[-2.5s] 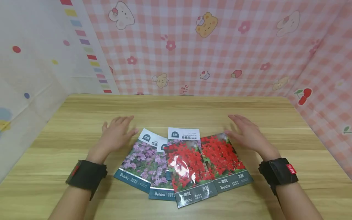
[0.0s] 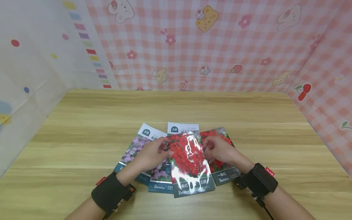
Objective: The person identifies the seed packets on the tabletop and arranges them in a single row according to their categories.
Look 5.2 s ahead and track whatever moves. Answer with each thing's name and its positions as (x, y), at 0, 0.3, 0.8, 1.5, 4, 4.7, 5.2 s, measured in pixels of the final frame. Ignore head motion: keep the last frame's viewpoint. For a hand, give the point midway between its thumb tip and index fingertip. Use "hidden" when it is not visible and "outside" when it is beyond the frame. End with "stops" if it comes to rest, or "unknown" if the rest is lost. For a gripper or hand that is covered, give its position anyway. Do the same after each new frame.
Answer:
red flower seed packet: (189, 163) (188, 159) (189, 150) (184, 144) hidden hidden (77, 139)
left hand: (172, 145) (171, 140) (168, 139) (170, 141) unknown
right hand: (201, 150) (203, 147) (203, 141) (200, 137) (147, 160) (157, 154) (182, 143)

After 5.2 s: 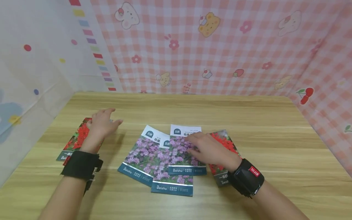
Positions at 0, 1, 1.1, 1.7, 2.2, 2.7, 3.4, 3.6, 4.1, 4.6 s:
red flower seed packet: (224, 153) (224, 153) (224, 153) (225, 156) (224, 157) (227, 154) (221, 145) (218, 145) (212, 143) (208, 141)
left hand: (121, 114) (192, 139) (196, 143) (203, 157) (200, 159) (200, 160) (199, 154) (198, 154) (195, 149) (190, 142)
right hand: (184, 144) (226, 148) (228, 151) (231, 154) (234, 155) (238, 152) (233, 144) (230, 144) (225, 148) (220, 146)

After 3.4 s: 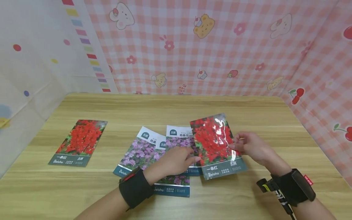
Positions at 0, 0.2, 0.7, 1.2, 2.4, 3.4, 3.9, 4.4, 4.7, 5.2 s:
red flower seed packet: (217, 145) (214, 145) (208, 143) (204, 141) (149, 137) (110, 141) (111, 142) (114, 142) stops
left hand: (196, 155) (195, 155) (191, 149) (186, 143) (136, 138) (95, 143) (94, 143) (97, 146) (104, 148) (110, 150)
right hand: (229, 144) (226, 144) (221, 148) (216, 146) (190, 141) (160, 153) (141, 163) (127, 170) (124, 172) unknown

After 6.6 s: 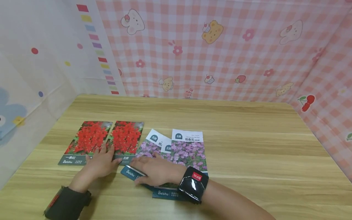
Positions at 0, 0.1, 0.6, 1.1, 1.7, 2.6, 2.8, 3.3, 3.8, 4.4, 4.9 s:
purple flower seed packet: (148, 158) (148, 158) (150, 159) (155, 158) (176, 159) (203, 158) stops
purple flower seed packet: (168, 157) (168, 157) (170, 165) (178, 171) (200, 171) (230, 174) stops
purple flower seed packet: (189, 154) (189, 154) (189, 154) (194, 155) (215, 156) (244, 160) stops
left hand: (119, 150) (119, 150) (134, 158) (136, 162) (139, 162) (146, 154) (152, 153) (170, 153) (185, 156) (189, 158) (189, 157)
right hand: (134, 169) (136, 168) (146, 171) (154, 171) (176, 169) (203, 168) (203, 168) (205, 160) (203, 169) (205, 173) (205, 173)

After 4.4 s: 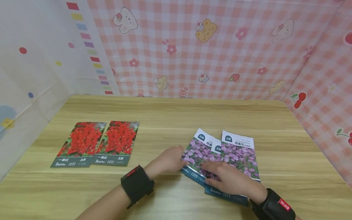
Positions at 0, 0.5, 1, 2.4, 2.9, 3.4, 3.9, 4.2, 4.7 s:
purple flower seed packet: (200, 157) (201, 156) (198, 153) (173, 134) (159, 139) (154, 142) stops
left hand: (184, 157) (184, 156) (181, 154) (158, 144) (145, 151) (141, 155) (138, 154) stops
right hand: (200, 172) (200, 172) (205, 168) (187, 151) (175, 147) (169, 153) (168, 157) stops

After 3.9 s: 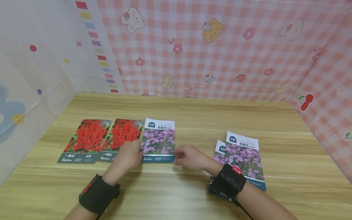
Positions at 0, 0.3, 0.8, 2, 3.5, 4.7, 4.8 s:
purple flower seed packet: (221, 159) (221, 159) (221, 159) (221, 159) (221, 159) (228, 174) (229, 174)
left hand: (142, 153) (141, 153) (140, 153) (156, 147) (211, 159) (217, 161) (216, 162)
right hand: (172, 156) (171, 157) (170, 158) (186, 153) (227, 171) (226, 175) (227, 175)

